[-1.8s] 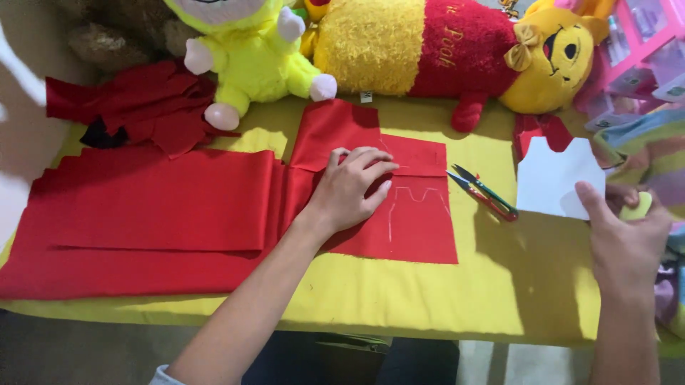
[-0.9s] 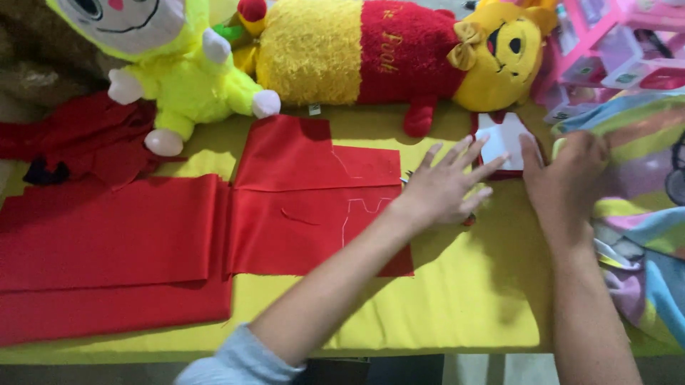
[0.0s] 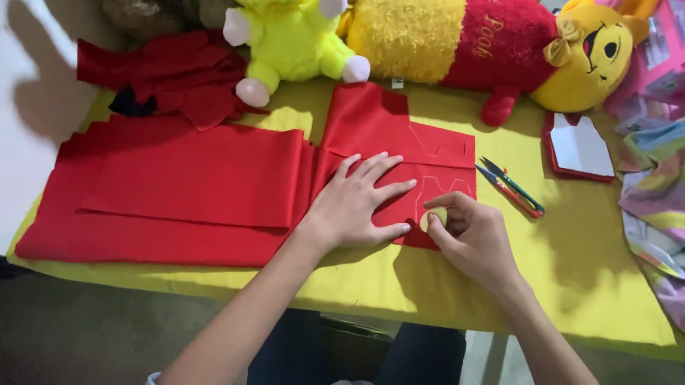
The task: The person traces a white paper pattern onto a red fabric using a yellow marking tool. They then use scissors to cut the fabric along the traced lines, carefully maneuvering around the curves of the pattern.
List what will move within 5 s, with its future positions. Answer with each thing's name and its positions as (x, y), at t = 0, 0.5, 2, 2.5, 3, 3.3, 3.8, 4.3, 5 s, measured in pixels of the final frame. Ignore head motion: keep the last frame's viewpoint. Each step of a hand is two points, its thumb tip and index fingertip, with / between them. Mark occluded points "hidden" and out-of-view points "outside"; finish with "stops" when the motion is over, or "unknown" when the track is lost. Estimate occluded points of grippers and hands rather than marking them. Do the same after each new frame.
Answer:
yellow tailor's chalk: (433, 219) (428, 219) hidden (544, 229) stops
red and green thread snips: (511, 187) (511, 187) (511, 187) (510, 178) (489, 186) (479, 180) (512, 190) (525, 161) (505, 207)
red fabric with chalk outline: (396, 173) (396, 173) (396, 173) (396, 173) (396, 173) (400, 172) (414, 185) (418, 179) (408, 181)
left hand: (408, 231)/(410, 187) (407, 230)/(410, 189) (408, 231)/(412, 182) (413, 233)/(416, 186) (419, 239)/(414, 175) (414, 216)/(419, 184) (414, 253)/(430, 251) (414, 231)/(414, 224) (460, 215)/(449, 180)
right hand: (433, 219)/(427, 205) (430, 215)/(420, 207) (530, 214)/(527, 202) (503, 185)/(516, 175) (472, 188)/(488, 198) (456, 193)/(469, 209) (493, 194)/(481, 196) (506, 164)/(498, 173) (492, 210)/(485, 202)

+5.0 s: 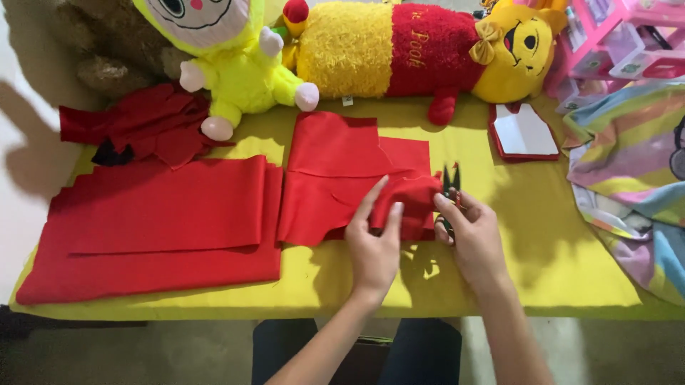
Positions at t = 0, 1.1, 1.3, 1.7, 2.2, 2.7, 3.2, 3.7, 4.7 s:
red and green thread snips: (451, 196) (455, 191) (449, 175) (452, 203) (450, 212) (452, 207) (450, 206) (451, 206) (459, 203)
left hand: (402, 208)/(388, 178) (410, 218)/(383, 183) (414, 212)/(388, 188) (412, 202)/(390, 207) (425, 207)/(398, 205) (427, 208)/(400, 203) (426, 207)/(398, 203) (427, 207)/(398, 203) (422, 227)/(416, 205)
right hand: (438, 200)/(433, 194) (440, 184)/(438, 197) (427, 171)/(432, 185) (466, 184)/(436, 198) (455, 212)/(431, 222) (461, 207)/(440, 222) (457, 206)/(446, 243) (457, 204)/(450, 239) (465, 207)/(445, 221)

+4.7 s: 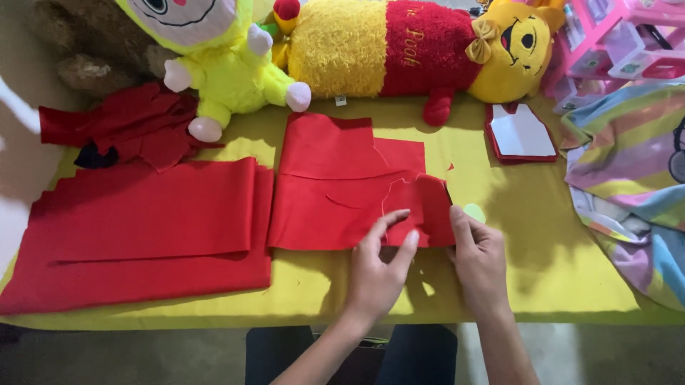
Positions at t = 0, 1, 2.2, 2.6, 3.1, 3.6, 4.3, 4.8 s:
red and green thread snips: (452, 210) (444, 176) (421, 166) (423, 169) (424, 169) (421, 170) (416, 168) (415, 167)
left hand: (414, 235)/(407, 212) (402, 159)/(393, 137) (386, 175)/(395, 143) (386, 177)/(397, 144) (386, 178)/(397, 145) (384, 178)/(397, 144) (391, 171)/(394, 138) (390, 171)/(394, 138)
right hand: (457, 213)/(438, 228) (434, 190)/(429, 178) (430, 170)/(416, 166) (429, 174)/(418, 172) (429, 175)/(417, 172) (427, 175)/(416, 171) (429, 177)/(414, 176) (423, 171)/(413, 169)

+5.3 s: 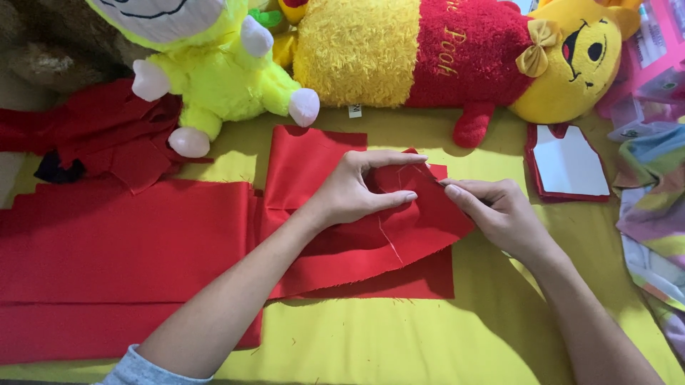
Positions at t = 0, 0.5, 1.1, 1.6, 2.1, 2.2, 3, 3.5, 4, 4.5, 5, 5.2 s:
red and green thread snips: (442, 185) (439, 185) (438, 184) (439, 182) (437, 180) (435, 180) (435, 182) (436, 183) (435, 182) (435, 183) (469, 175) (461, 208)
left hand: (415, 200)/(423, 154) (415, 200)/(425, 153) (415, 204)/(426, 157) (417, 205)/(428, 157) (416, 202)/(427, 151) (417, 203)/(429, 153) (418, 205)/(429, 153) (417, 207)/(429, 155) (417, 206)/(430, 154) (416, 207)/(429, 154) (388, 190)/(400, 184) (399, 206)/(416, 201)
right hand: (456, 196)/(439, 193) (450, 194)/(434, 191) (449, 195)/(431, 193) (449, 194)/(431, 193) (447, 196)/(430, 194) (442, 192)/(430, 184) (444, 194)/(428, 189) (444, 192)/(424, 190) (442, 191)/(423, 187) (443, 194)/(427, 186) (482, 178)/(463, 173) (472, 207)/(451, 205)

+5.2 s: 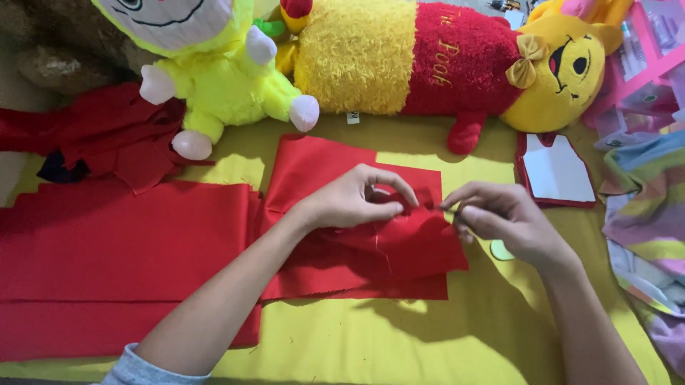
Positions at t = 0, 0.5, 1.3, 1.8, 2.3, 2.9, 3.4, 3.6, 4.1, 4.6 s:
red and green thread snips: (456, 214) (440, 215) (437, 215) (433, 222) (431, 227) (431, 221) (435, 209) (435, 208) (432, 225) (428, 225)
left hand: (397, 211)/(413, 206) (400, 227)/(422, 203) (397, 236)/(428, 204) (394, 245)/(431, 212) (391, 247)/(432, 214) (396, 240)/(429, 196) (400, 218)/(396, 188) (399, 208)/(400, 204) (392, 239)/(419, 203) (385, 247)/(418, 214)
right hand: (467, 213)/(446, 211) (453, 218)/(437, 221) (450, 219)/(436, 223) (442, 228)/(432, 234) (440, 235)/(428, 236) (440, 226)/(432, 235) (445, 213)/(430, 207) (447, 215)/(432, 207) (441, 227)/(426, 219) (440, 228)/(428, 234)

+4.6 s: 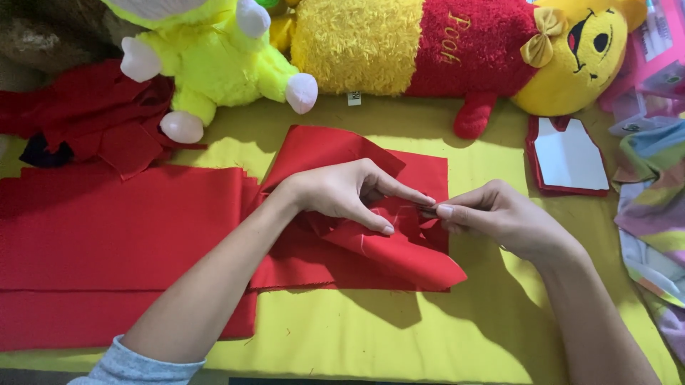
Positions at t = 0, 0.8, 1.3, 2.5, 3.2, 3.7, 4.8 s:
red and green thread snips: (432, 210) (428, 213) (428, 214) (427, 217) (447, 188) (470, 192) (465, 192)
left hand: (389, 233)/(423, 198) (387, 235)/(429, 208) (386, 239)/(428, 208) (386, 238)/(431, 209) (393, 223)/(428, 171) (414, 221)/(432, 141) (403, 214)/(429, 163)
right hand: (446, 213)/(432, 219) (441, 218)/(431, 225) (440, 221)/(430, 226) (437, 222)/(429, 228) (466, 193)/(448, 189) (437, 215)/(469, 215) (434, 209)/(456, 214)

